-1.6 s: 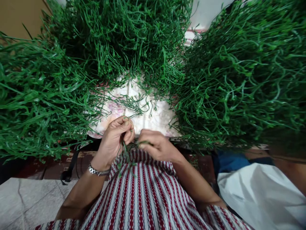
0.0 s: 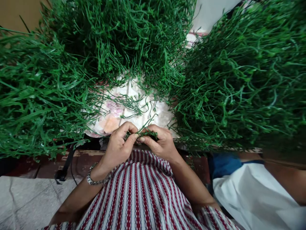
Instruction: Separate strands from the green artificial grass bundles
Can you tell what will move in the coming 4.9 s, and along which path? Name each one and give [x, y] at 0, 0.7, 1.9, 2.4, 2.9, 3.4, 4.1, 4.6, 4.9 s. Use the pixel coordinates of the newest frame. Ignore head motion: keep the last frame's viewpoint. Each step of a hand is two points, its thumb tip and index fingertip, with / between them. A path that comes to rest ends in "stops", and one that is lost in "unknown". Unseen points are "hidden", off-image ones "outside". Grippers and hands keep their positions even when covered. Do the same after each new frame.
green artificial grass sprig: [140, 132] [138, 153] [138, 175] [136, 150] [136, 150] [129, 185] [137, 137] [131, 158] [135, 132]
small bunch of green grass strands: [152, 135] [147, 157] [153, 178] [148, 149] [145, 151] [152, 184] [146, 137] [146, 161] [150, 137]
left hand: [136, 134]/[137, 135] [136, 159]/[128, 159] [133, 180]/[123, 176] [135, 151]/[125, 158] [136, 151]/[124, 156] [132, 181]/[121, 190] [139, 135]/[136, 142] [133, 151]/[128, 161] [139, 130]/[136, 135]
right hand: [141, 137]/[141, 135] [144, 159]/[152, 161] [150, 177]/[163, 174] [140, 155]/[140, 156] [139, 155]/[146, 157] [150, 181]/[158, 183] [140, 137]/[137, 130] [147, 158]/[150, 163] [142, 137]/[143, 141]

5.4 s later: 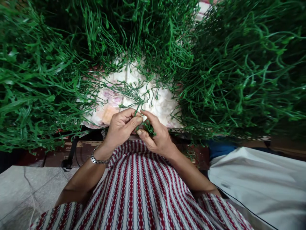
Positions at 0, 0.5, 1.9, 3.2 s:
green artificial grass sprig: [138, 118] [137, 117] [141, 134] [128, 119]
small bunch of green grass strands: [148, 128] [148, 131] [151, 139] [180, 117]
left hand: [142, 118]/[139, 122] [144, 115]/[140, 119] [138, 138]/[139, 141] [137, 131]/[131, 136]
right hand: [140, 130]/[141, 112] [148, 130]/[145, 132] [146, 140]/[148, 144] [168, 116]/[165, 122]

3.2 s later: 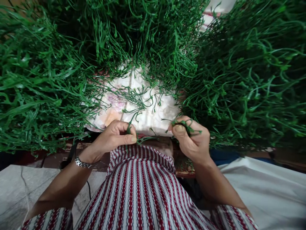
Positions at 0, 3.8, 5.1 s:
branched green artificial grass sprig: hidden [153, 94] [138, 107]
left hand: [140, 138]/[134, 142] [114, 141]/[117, 131] [127, 108]/[126, 108]
right hand: [172, 125]/[169, 131] [166, 107]/[164, 109] [150, 127]/[146, 120]

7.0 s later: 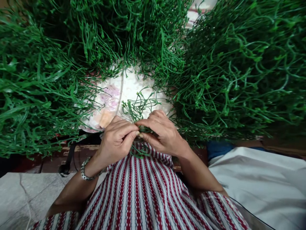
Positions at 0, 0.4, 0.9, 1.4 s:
branched green artificial grass sprig: [139, 121] [134, 121] [125, 123] [137, 117]
left hand: [137, 130]/[139, 134] [135, 132]/[137, 136] [130, 140]/[135, 146] [138, 124]/[139, 125]
right hand: [141, 134]/[136, 124] [143, 138]/[144, 134] [177, 149]/[170, 154] [133, 136]/[133, 120]

